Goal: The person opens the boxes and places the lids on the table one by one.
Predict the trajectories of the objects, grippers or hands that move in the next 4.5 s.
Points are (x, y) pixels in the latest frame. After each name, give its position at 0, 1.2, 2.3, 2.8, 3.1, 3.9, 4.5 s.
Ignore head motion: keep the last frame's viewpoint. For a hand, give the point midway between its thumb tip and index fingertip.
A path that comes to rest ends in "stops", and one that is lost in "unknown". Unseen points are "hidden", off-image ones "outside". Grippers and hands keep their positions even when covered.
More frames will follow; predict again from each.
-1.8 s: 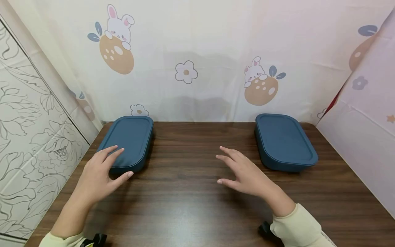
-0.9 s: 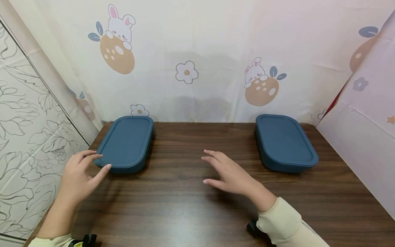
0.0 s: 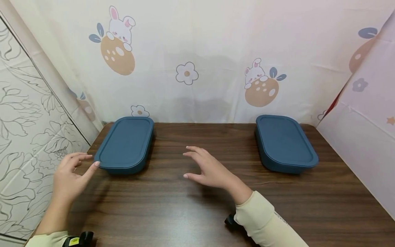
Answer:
blue plastic lid: (126, 143) (126, 143) (125, 143) (126, 144) (128, 145) (133, 147) (139, 146)
blue plastic box base: (128, 151) (128, 151) (127, 151) (129, 152) (130, 153) (135, 155) (141, 153)
left hand: (98, 161) (100, 158) (106, 154) (106, 156) (108, 157) (114, 159) (119, 159)
right hand: (190, 166) (159, 164) (151, 149) (152, 151) (154, 151) (161, 154) (167, 153)

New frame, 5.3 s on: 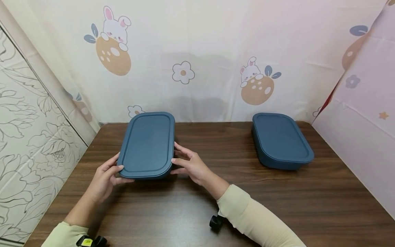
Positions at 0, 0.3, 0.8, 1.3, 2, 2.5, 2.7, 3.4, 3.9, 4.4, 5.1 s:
blue plastic lid: (147, 144) (155, 144) (162, 145) (169, 145) (182, 148) (191, 148) (194, 150) (199, 155) stops
blue plastic box base: (149, 152) (156, 152) (164, 152) (170, 153) (183, 155) (191, 155) (194, 157) (199, 162) stops
left hand: (130, 159) (137, 159) (145, 160) (151, 160) (164, 161) (173, 163) (177, 165) (183, 171) (185, 173) (184, 173) (179, 174)
right hand: (178, 151) (185, 152) (194, 153) (201, 154) (214, 156) (223, 157) (226, 159) (232, 164) (233, 166) (233, 166) (236, 167)

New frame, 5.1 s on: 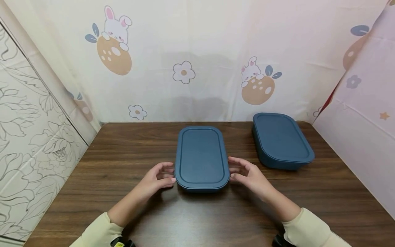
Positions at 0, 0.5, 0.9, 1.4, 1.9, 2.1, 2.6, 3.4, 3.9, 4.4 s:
left hand: (179, 173) (178, 176) (178, 183) (191, 180) (205, 188) (209, 189) (211, 188) (210, 187) (206, 182) (202, 176)
right hand: (236, 167) (237, 169) (237, 175) (239, 177) (232, 183) (229, 184) (230, 185) (230, 183) (230, 180) (233, 174)

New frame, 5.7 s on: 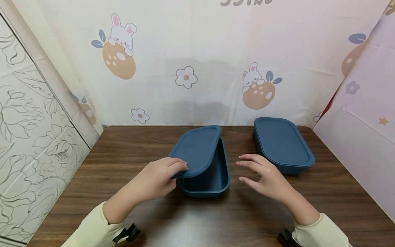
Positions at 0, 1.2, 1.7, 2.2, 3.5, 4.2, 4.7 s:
blue plastic lid: (195, 150) (186, 144) (180, 137) (173, 136) (155, 138) (145, 141) (137, 142)
blue plastic box base: (203, 166) (203, 166) (203, 166) (203, 166) (203, 164) (199, 166) (192, 163)
left hand: (186, 174) (173, 170) (168, 164) (163, 158) (144, 151) (133, 155) (127, 159)
right hand: (244, 172) (240, 169) (234, 170) (233, 170) (233, 170) (230, 172) (222, 168)

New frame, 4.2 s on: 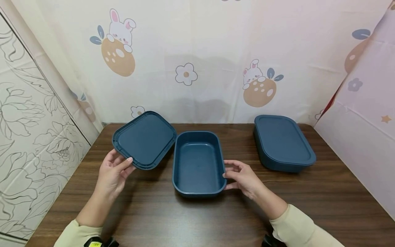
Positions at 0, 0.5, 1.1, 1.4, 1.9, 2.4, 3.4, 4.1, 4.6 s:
blue plastic lid: (144, 139) (137, 140) (126, 141) (123, 140) (123, 140) (123, 140) (125, 141) (127, 143) (127, 145)
blue plastic box base: (199, 164) (191, 162) (182, 157) (177, 153) (171, 150) (167, 147) stops
left hand: (133, 153) (126, 157) (118, 157) (117, 156) (117, 155) (117, 153) (111, 156) (114, 164) (111, 168)
right hand: (229, 170) (222, 167) (211, 160) (206, 157) (198, 152) (194, 149) (190, 149) stops

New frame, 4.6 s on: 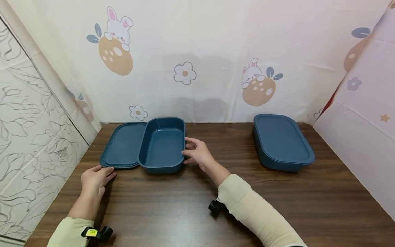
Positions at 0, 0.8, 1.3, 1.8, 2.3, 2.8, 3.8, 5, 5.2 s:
left hand: (110, 168) (129, 167) (134, 164) (143, 170) (160, 175) (176, 176) (196, 176) (220, 176) (227, 176)
right hand: (188, 146) (193, 150) (200, 152) (205, 156) (219, 162) (234, 164) (258, 165) (292, 163) (298, 164)

